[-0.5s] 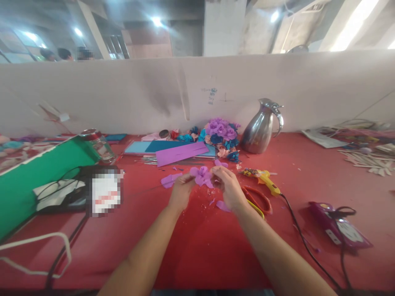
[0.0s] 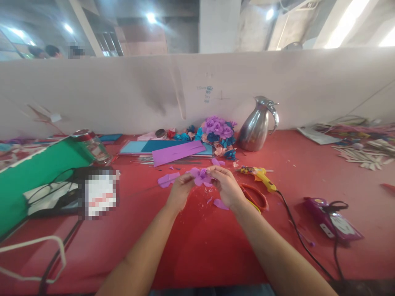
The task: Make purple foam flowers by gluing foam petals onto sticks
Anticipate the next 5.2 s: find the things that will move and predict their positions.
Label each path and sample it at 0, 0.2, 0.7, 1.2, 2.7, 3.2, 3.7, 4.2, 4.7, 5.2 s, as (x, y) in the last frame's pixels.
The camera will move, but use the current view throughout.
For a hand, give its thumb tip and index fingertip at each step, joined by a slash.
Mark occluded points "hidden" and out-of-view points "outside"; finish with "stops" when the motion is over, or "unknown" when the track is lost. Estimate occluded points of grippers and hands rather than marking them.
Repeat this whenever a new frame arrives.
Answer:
purple foam flower on a stick: (201, 176) (201, 176) (201, 176) (196, 171) (197, 174) (192, 171) (194, 173) stops
left hand: (202, 179)/(204, 175) (203, 179)/(204, 175) (201, 178)/(203, 176) (199, 178)/(197, 177) (198, 178)/(199, 177) (193, 173)/(193, 169) (195, 174)/(193, 176) (193, 175)/(194, 175) (196, 173)/(196, 173) (197, 175)/(197, 174)
right hand: (207, 171)/(207, 175) (207, 171)/(207, 175) (208, 170)/(209, 174) (198, 184)/(194, 181) (198, 182)/(194, 183) (202, 177)/(197, 178) (199, 176)/(200, 181) (198, 179)/(202, 182) (205, 173)/(202, 177) (204, 173)/(205, 177)

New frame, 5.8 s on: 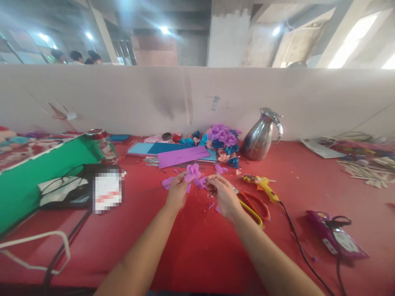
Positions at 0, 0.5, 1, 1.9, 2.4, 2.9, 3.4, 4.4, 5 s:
purple foam flower on a stick: (193, 173) (201, 177) (203, 177) (204, 178) (204, 178) (204, 178) (204, 178) (209, 187) (210, 186)
left hand: (197, 177)/(195, 175) (199, 179)/(199, 176) (197, 177)/(199, 177) (198, 177)/(200, 178) (198, 177)/(200, 179) (198, 178)/(200, 179) (199, 178)/(201, 179) (211, 189)/(209, 193) (210, 189)/(212, 188)

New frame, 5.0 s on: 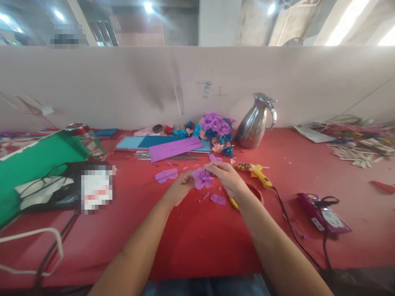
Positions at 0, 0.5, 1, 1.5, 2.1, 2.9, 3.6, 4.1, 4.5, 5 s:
purple foam flower on a stick: (202, 178) (196, 175) (195, 174) (191, 172) (186, 167) (208, 218) (205, 218) (204, 219) (200, 217) (194, 214)
scissors with yellow and red handles: (235, 197) (235, 197) (235, 197) (235, 197) (238, 186) (250, 270) (246, 273) (242, 268) (241, 266) (237, 264)
left hand: (203, 181)/(205, 179) (199, 180)/(197, 178) (198, 179)/(196, 178) (193, 176)/(189, 173) (187, 170)/(184, 167) (213, 221)/(209, 213) (207, 219)/(202, 217) (208, 223)/(200, 218) (202, 217)/(195, 215) (194, 215)/(193, 209)
right hand: (203, 166)/(205, 174) (204, 164)/(203, 171) (207, 161)/(203, 167) (241, 191)/(239, 185) (238, 206)/(239, 184) outside/(224, 238) outside/(224, 248) outside/(223, 245) (249, 294)/(224, 243) (253, 295)/(222, 241)

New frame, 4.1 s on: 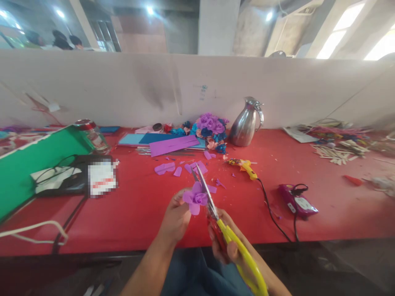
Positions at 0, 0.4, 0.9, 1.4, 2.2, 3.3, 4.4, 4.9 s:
purple foam flower on a stick: (195, 197) (192, 196) (187, 193) (183, 191) (179, 187) (183, 174) (173, 156) (179, 161)
scissors with yellow and red handles: (220, 224) (219, 223) (216, 223) (215, 223) (215, 227) (227, 181) stops
left hand: (198, 199)/(192, 197) (193, 196)/(188, 195) (187, 194)/(186, 191) (185, 192)/(184, 189) (182, 188)/(178, 187) (181, 176)/(180, 174) (175, 160)/(173, 155) (181, 165)/(180, 158)
right hand: (222, 244)/(210, 216) (224, 241)/(210, 215) (226, 242)/(209, 215) (224, 240)/(208, 216) (223, 243)/(211, 218) (227, 185)/(229, 177) (192, 171)/(192, 169) (190, 168)/(192, 165)

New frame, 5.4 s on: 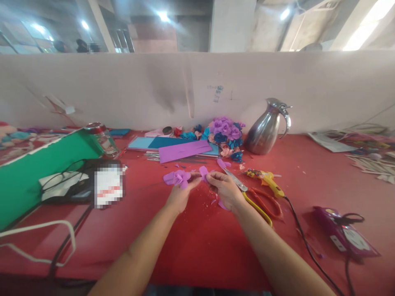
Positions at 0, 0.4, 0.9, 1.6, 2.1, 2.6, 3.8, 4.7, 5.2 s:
purple foam flower on a stick: (180, 178) (177, 179) (177, 178) (179, 182) (183, 182) (188, 184) (182, 180) (180, 178) (178, 177)
left hand: (201, 178)/(200, 175) (199, 178)/(198, 177) (198, 176)/(197, 178) (201, 180)/(198, 178) (202, 181)/(202, 183) (203, 185)/(200, 187) (198, 180)/(199, 183) unknown
right hand: (205, 176)/(207, 180) (203, 177)/(207, 180) (204, 177)/(206, 181) (208, 180)/(205, 182) (205, 183)/(202, 184) (205, 184)/(205, 188) (205, 183)/(204, 185) (206, 183)/(204, 185) (210, 183)/(211, 186)

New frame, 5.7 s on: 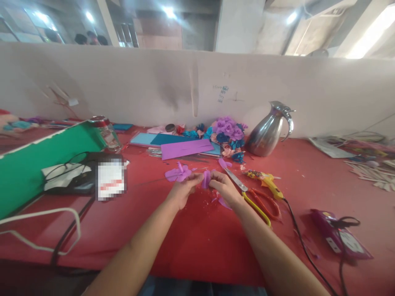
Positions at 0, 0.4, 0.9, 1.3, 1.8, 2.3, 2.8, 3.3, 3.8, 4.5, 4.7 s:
purple foam flower on a stick: (181, 173) (183, 174) (181, 173) (176, 173) (171, 173) (165, 171) (165, 171) (164, 171) (165, 172) (170, 172) (169, 172)
scissors with yellow and red handles: (248, 195) (248, 195) (248, 195) (248, 195) (248, 197) (227, 213) (212, 221) (212, 219) (212, 218) (212, 213) (211, 212)
small purple foam petal: (206, 178) (204, 177) (201, 174) (198, 173) (194, 172) (188, 174) (188, 174) (188, 174) (188, 174) (195, 169) (195, 168)
left hand: (203, 174)/(204, 177) (204, 178)/(203, 179) (199, 178)/(197, 172) unknown
right hand: (210, 184)/(208, 186) (208, 185)/(207, 185) (203, 178)/(204, 177) (217, 182)/(214, 177) (258, 209)/(252, 193) (233, 225)/(221, 209) (216, 225)/(205, 220) (217, 220)/(205, 220) (216, 220)/(205, 221) (218, 208)/(205, 215) (216, 206)/(205, 211)

